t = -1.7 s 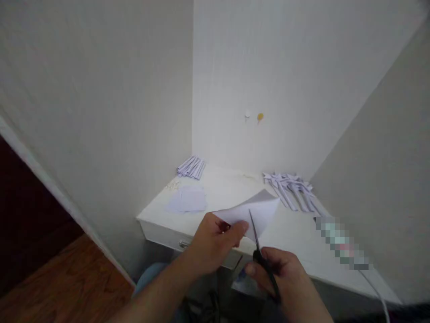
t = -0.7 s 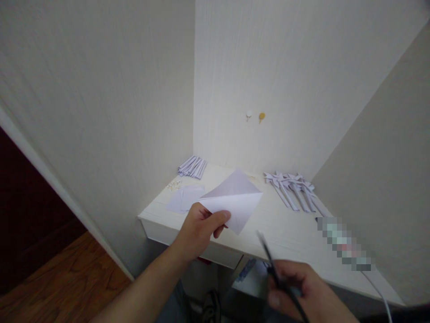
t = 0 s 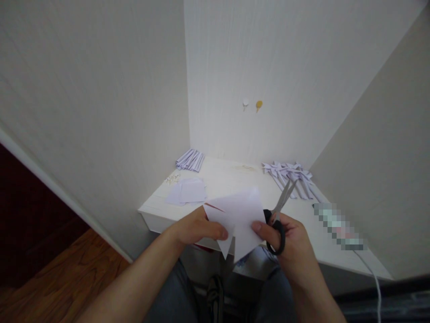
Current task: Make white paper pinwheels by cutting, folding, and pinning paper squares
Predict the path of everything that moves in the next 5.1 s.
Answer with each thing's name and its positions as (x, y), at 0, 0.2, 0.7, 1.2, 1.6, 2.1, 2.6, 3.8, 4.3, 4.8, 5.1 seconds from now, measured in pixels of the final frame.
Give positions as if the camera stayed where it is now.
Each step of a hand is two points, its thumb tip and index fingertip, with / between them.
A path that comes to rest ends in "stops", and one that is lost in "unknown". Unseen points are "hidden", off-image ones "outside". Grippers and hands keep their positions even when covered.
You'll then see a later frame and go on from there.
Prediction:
creased white paper square: (237, 220) (247, 204) (251, 201) (253, 199) (248, 199) (234, 184) (237, 187) (237, 187) (242, 193) stops
black-handled scissors: (276, 215) (284, 215) (284, 217) (284, 219) (280, 219) (252, 244) (249, 246) (250, 243) (251, 242) (252, 238) (252, 238)
left hand: (229, 235)/(232, 231) (230, 203)/(228, 216) (245, 213)/(239, 229) (245, 210)/(240, 226) (248, 216)/(239, 236) (233, 199)/(226, 220) (236, 204)/(227, 223) (237, 203)/(228, 224) (241, 209)/(230, 227) (241, 209)/(232, 228) (242, 211)/(236, 229)
right hand: (251, 220)/(254, 226) (256, 214)/(263, 225) (258, 217)/(259, 220) (261, 215)/(264, 226) (256, 216)/(254, 225) (236, 256)/(240, 259) (232, 257)/(242, 267) (236, 254)/(256, 268) (234, 252)/(250, 264) (236, 248)/(256, 262) (236, 247)/(255, 261)

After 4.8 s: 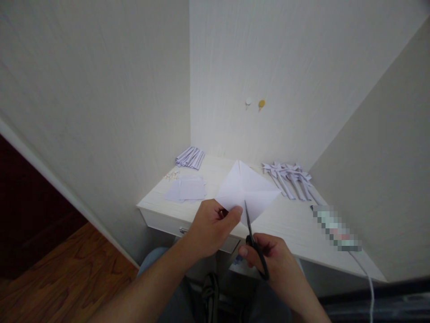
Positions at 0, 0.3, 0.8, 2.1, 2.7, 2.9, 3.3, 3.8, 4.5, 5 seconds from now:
creased white paper square: (245, 192) (244, 192) (245, 192) (238, 188) (232, 183) (239, 189) (246, 204) (241, 195) (256, 228) (248, 201)
black-handled scissors: (251, 237) (252, 236) (252, 237) (253, 244) (251, 247) (248, 240) (247, 237) (249, 242) (283, 227) (261, 207)
left hand: (242, 208)/(232, 226) (242, 209)/(236, 227) (242, 209)/(234, 228) (238, 205)/(234, 223) (231, 201)/(231, 214) (233, 203)/(233, 214) (238, 208)/(232, 224) (237, 209)/(228, 226) (239, 228)/(237, 234) (241, 203)/(238, 209)
right hand: (235, 246)/(254, 260) (236, 245)/(253, 259) (237, 244)/(255, 261) (237, 264)/(249, 269) (234, 272)/(247, 275) (232, 253)/(246, 264) (231, 247)/(245, 260) (233, 258)/(249, 268) (260, 226)/(259, 227) (247, 202)/(248, 206)

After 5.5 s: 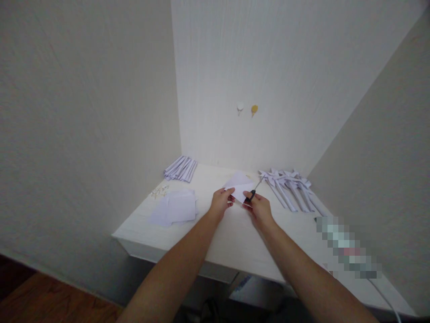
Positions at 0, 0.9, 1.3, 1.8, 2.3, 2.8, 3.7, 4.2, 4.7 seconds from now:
creased white paper square: (239, 188) (244, 182) (230, 172) stops
black-handled scissors: (253, 191) (258, 187) (245, 191) (240, 195) stops
right hand: (245, 190)/(243, 190) (248, 186)/(249, 190) (237, 192)/(239, 199) (233, 198)/(238, 206) stops

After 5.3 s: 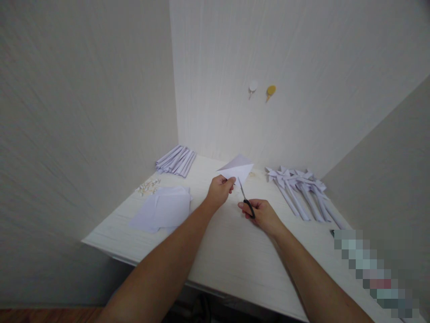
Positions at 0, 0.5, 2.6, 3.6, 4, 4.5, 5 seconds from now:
creased white paper square: (237, 168) (237, 168) (240, 171) stops

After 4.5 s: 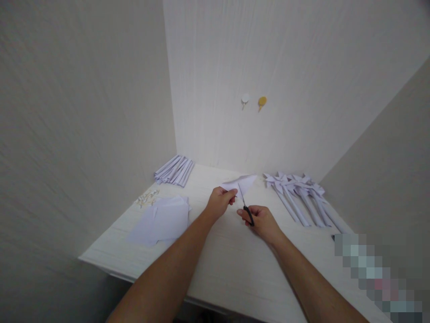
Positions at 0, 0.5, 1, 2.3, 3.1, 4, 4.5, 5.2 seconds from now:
creased white paper square: (240, 184) (239, 181) (238, 182) (232, 185) (220, 178) (230, 184) (249, 148) (283, 135)
left hand: (237, 188)/(236, 194) (239, 188)/(234, 199) (229, 181)/(223, 185) (228, 186)/(228, 187) (218, 181)/(217, 181) (228, 186)/(226, 184) (244, 154)/(241, 152) (276, 130)/(271, 130)
right hand: (234, 210)/(244, 221) (234, 210)/(244, 221) (235, 210)/(245, 221) (232, 216)/(245, 226) (248, 213)/(246, 214) (249, 214)/(249, 211) (269, 171)/(261, 171) (308, 163)/(306, 155)

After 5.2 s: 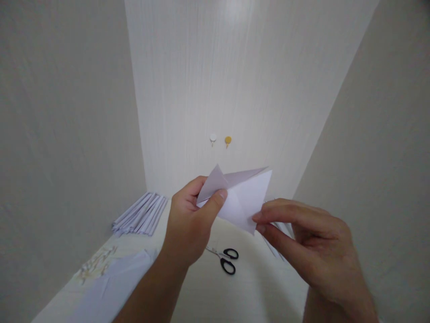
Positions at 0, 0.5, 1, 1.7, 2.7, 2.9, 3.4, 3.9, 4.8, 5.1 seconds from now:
creased white paper square: (234, 196) (231, 193) (223, 195) (221, 191) (190, 254) outside hidden hidden hidden hidden
left hand: (228, 191)/(225, 187) (227, 199)/(223, 188) (224, 193)/(220, 188) (224, 188)/(220, 187) (186, 252)/(190, 239) outside/(145, 308) unknown
right hand: (259, 222)/(253, 221) (255, 217)/(253, 217) (252, 218)/(252, 218) (247, 208)/(251, 206) (221, 280)/(234, 265) outside unknown

